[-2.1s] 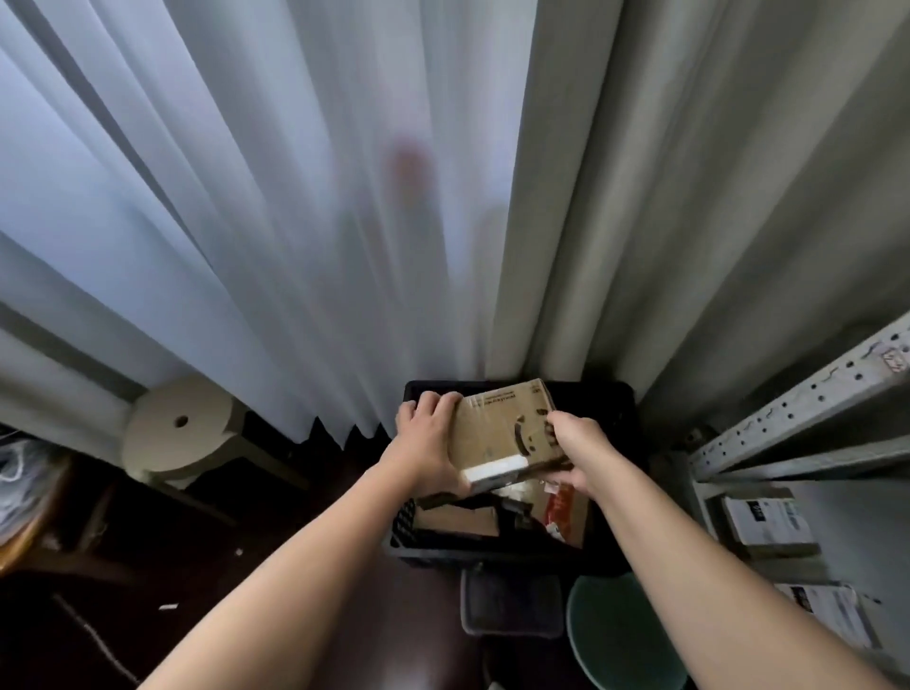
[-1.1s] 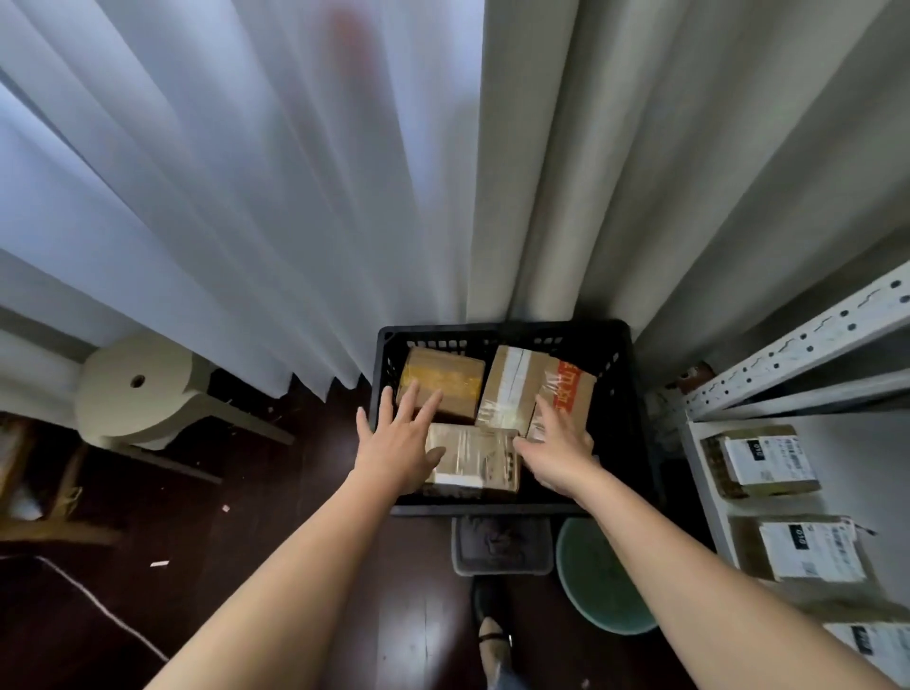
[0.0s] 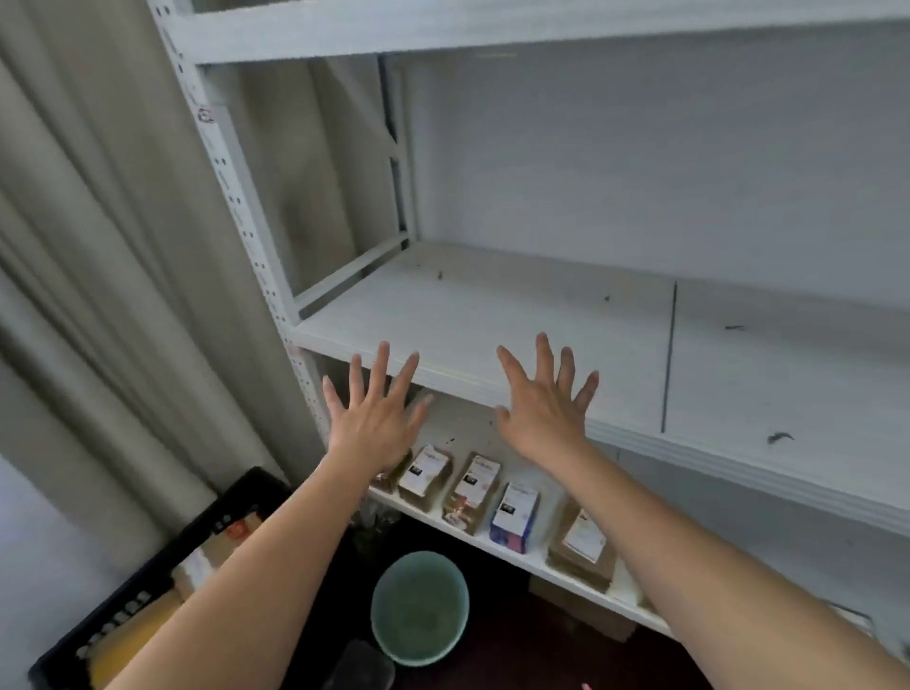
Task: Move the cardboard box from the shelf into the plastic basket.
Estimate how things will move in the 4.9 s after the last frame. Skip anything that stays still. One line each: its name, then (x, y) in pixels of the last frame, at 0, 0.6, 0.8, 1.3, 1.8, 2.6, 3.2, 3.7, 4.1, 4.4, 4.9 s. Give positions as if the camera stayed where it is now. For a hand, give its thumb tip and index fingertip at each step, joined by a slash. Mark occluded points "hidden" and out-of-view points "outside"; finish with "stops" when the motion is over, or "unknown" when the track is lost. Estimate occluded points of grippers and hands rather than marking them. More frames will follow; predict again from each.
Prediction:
large yellow-taped cardboard box: hidden outside outside outside outside (842, 357) (389, 382) (218, 478) (223, 565) (216, 585) (207, 585)
left hand: (429, 393)/(413, 347) (832, 374)/(823, 323) outside outside outside (804, 327)/(818, 339) (364, 377)/(313, 402) (158, 491)/(138, 491) (173, 566)/(156, 553) (178, 591)/(152, 577) (188, 574)/(165, 577)
right hand: (505, 399)/(503, 337) outside outside outside outside outside/(886, 316) (443, 342)/(442, 337) (209, 417)/(228, 431) (220, 503)/(224, 503) (219, 529)/(218, 520) (242, 514)/(230, 505)

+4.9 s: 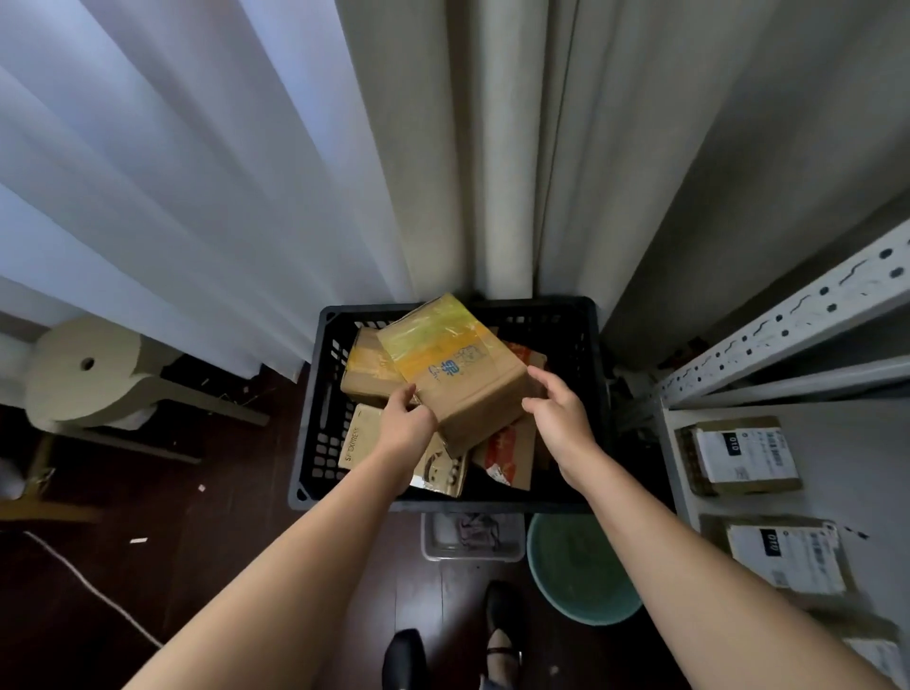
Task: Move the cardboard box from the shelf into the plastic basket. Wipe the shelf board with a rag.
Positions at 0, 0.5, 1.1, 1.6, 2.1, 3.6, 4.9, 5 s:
large yellow-taped cardboard box: (454, 371) (451, 352) stops
purple rag: (475, 531) (475, 531) (475, 531) (475, 531) (469, 522) outside hidden hidden
left hand: (430, 419)/(415, 382) (463, 441)/(446, 378) (452, 619)/(473, 581) (444, 576)/(451, 551) (439, 545)/(447, 519) (581, 666)/(559, 660) unknown
right hand: (528, 397)/(527, 364) (544, 482)/(562, 426) (530, 644)/(541, 601) (480, 589)/(487, 561) (471, 547)/(476, 524) outside/(614, 642) unknown

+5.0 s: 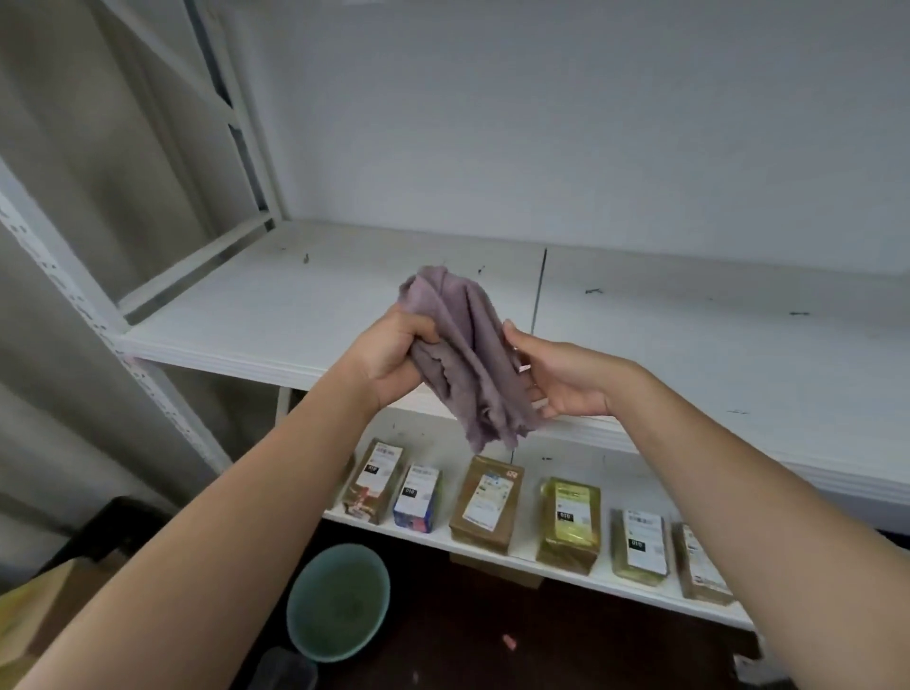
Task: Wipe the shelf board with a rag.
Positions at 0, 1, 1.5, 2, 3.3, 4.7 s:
purple rag: (471, 356) (735, 306) outside outside outside (871, 355)
left hand: (436, 344)/(451, 312) (716, 292)/(732, 265) (828, 271)/(848, 271) (834, 376)/(816, 362) (812, 375)/(794, 343) (784, 327)/(765, 316)
right hand: (500, 322)/(482, 376) (770, 283)/(721, 317) outside outside outside (835, 338)/(838, 315)

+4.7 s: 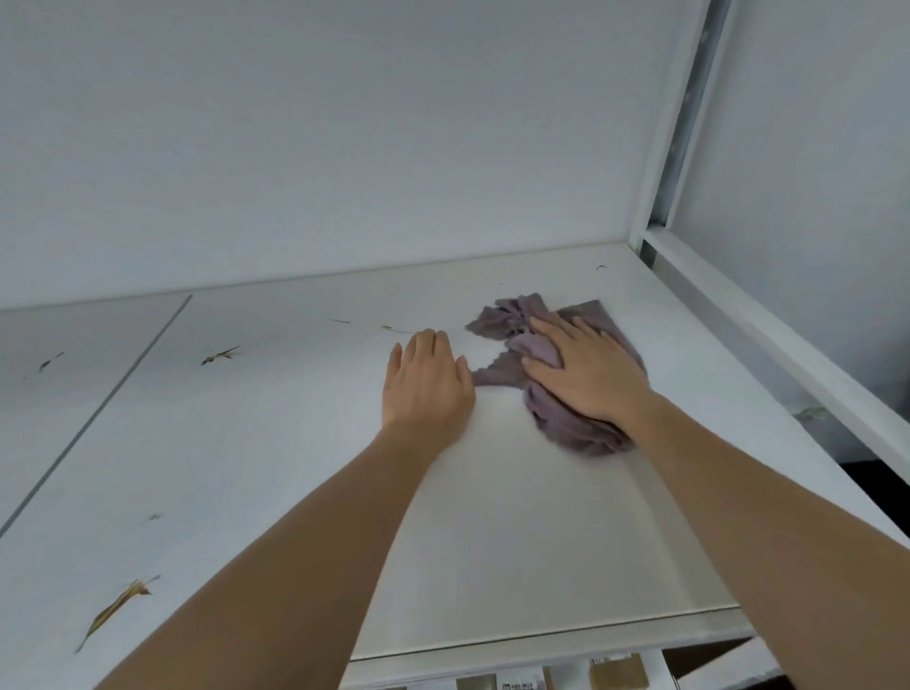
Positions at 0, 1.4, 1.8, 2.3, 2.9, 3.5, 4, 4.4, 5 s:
purple rag: (562, 373) (629, 306) (559, 306) (588, 275) (635, 308) (605, 318) (512, 329) (458, 304) (492, 287)
left hand: (455, 356)/(443, 340) (453, 320)/(436, 316) (456, 319)/(443, 316) (455, 317)/(444, 318) (417, 359)/(428, 365) (374, 389)/(349, 355) (382, 386)/(341, 350) stops
right hand: (526, 353)/(534, 314) (600, 288)/(602, 290) (529, 293)/(520, 288) (549, 256)/(574, 247) (610, 290)/(616, 277) (571, 300)/(575, 291) (483, 321)/(471, 306) (420, 297)/(429, 284) (454, 275)/(478, 261)

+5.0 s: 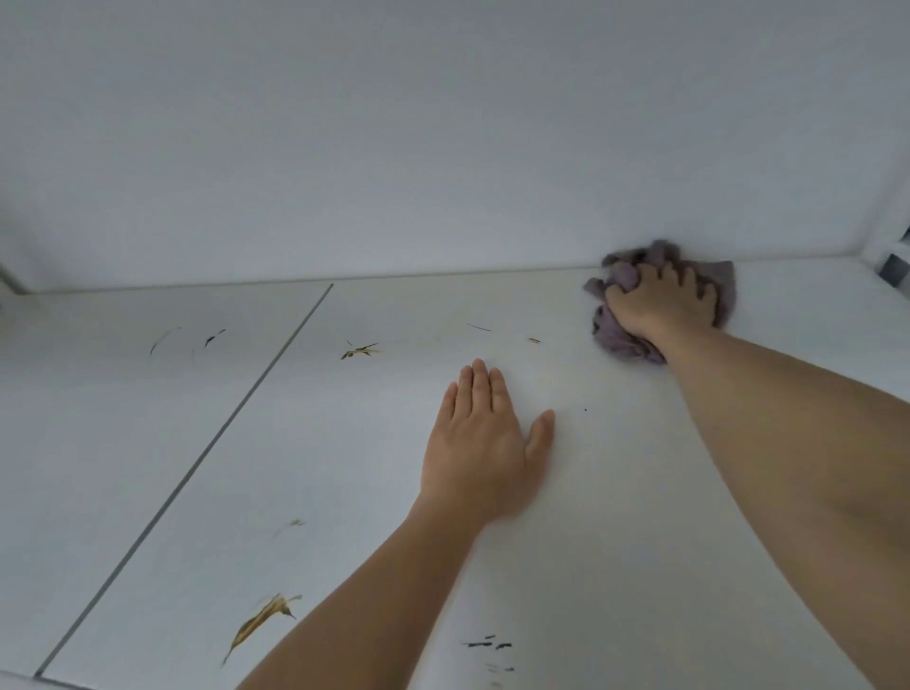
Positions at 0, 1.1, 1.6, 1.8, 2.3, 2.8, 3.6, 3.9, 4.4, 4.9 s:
purple rag: (658, 302) (886, 464) (654, 521) (841, 522) (750, 628) (508, 660) (663, 589) (474, 579) (719, 432) (630, 415)
left hand: (541, 409)/(488, 359) (486, 452)/(467, 401) (450, 470)/(466, 413) (408, 476)/(451, 431) (362, 534)/(366, 461) (255, 569)/(231, 496) (227, 543)/(228, 498) (250, 529)/(245, 473) (278, 447)/(286, 416) (294, 403)/(296, 380)
right hand: (614, 284)/(640, 268) (827, 429)/(804, 401) (608, 502)/(590, 452) (782, 487)/(784, 442) (693, 601)/(670, 526) (439, 663)/(442, 559) (600, 554)/(618, 474) (397, 558)/(436, 483) (659, 401)/(687, 376) (578, 385)/(568, 371)

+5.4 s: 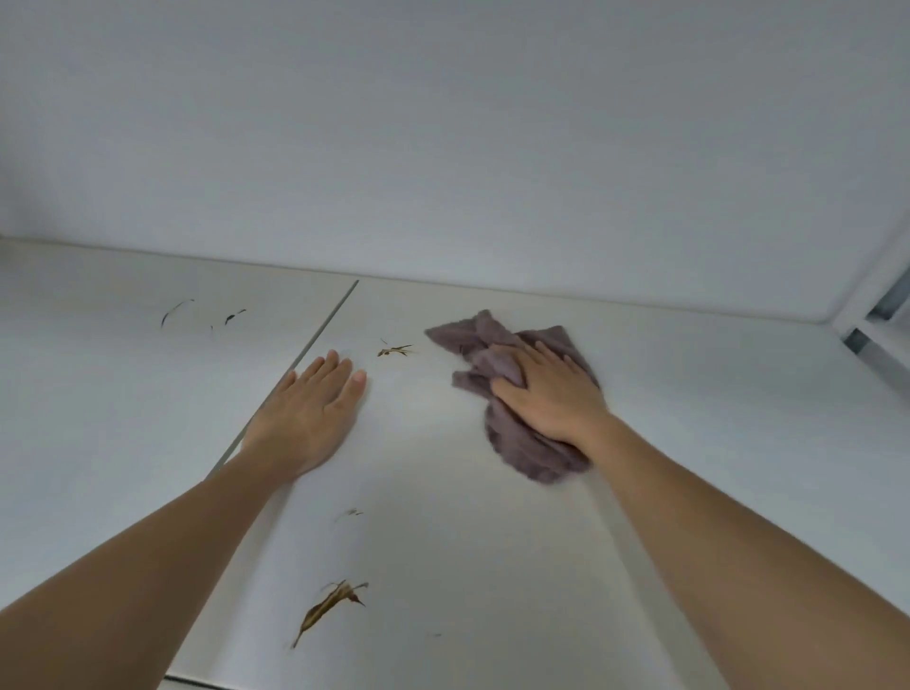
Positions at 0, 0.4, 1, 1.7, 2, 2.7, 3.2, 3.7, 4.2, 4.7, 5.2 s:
purple rag: (516, 391) (595, 345) (594, 328) (550, 338) (472, 374) (540, 465) (421, 551) (355, 600) (377, 592) (468, 575) (491, 603)
left hand: (356, 376)/(349, 355) (364, 371)/(353, 348) (357, 360)/(354, 348) (343, 354)/(346, 349) (330, 364)/(337, 355) (237, 463)/(265, 417) (206, 503)/(236, 443) (173, 515)/(208, 453) (156, 524)/(189, 458) (151, 522)/(190, 459) (174, 465)/(201, 414)
right hand: (496, 375)/(489, 348) (550, 326)/(566, 318) (552, 308)/(594, 304) (506, 320)/(529, 309) (446, 365)/(439, 337) (509, 440)/(511, 406) (386, 531)/(392, 474) (296, 576)/(323, 500) (318, 558)/(356, 492) (403, 506)/(455, 456) (441, 534)/(487, 470)

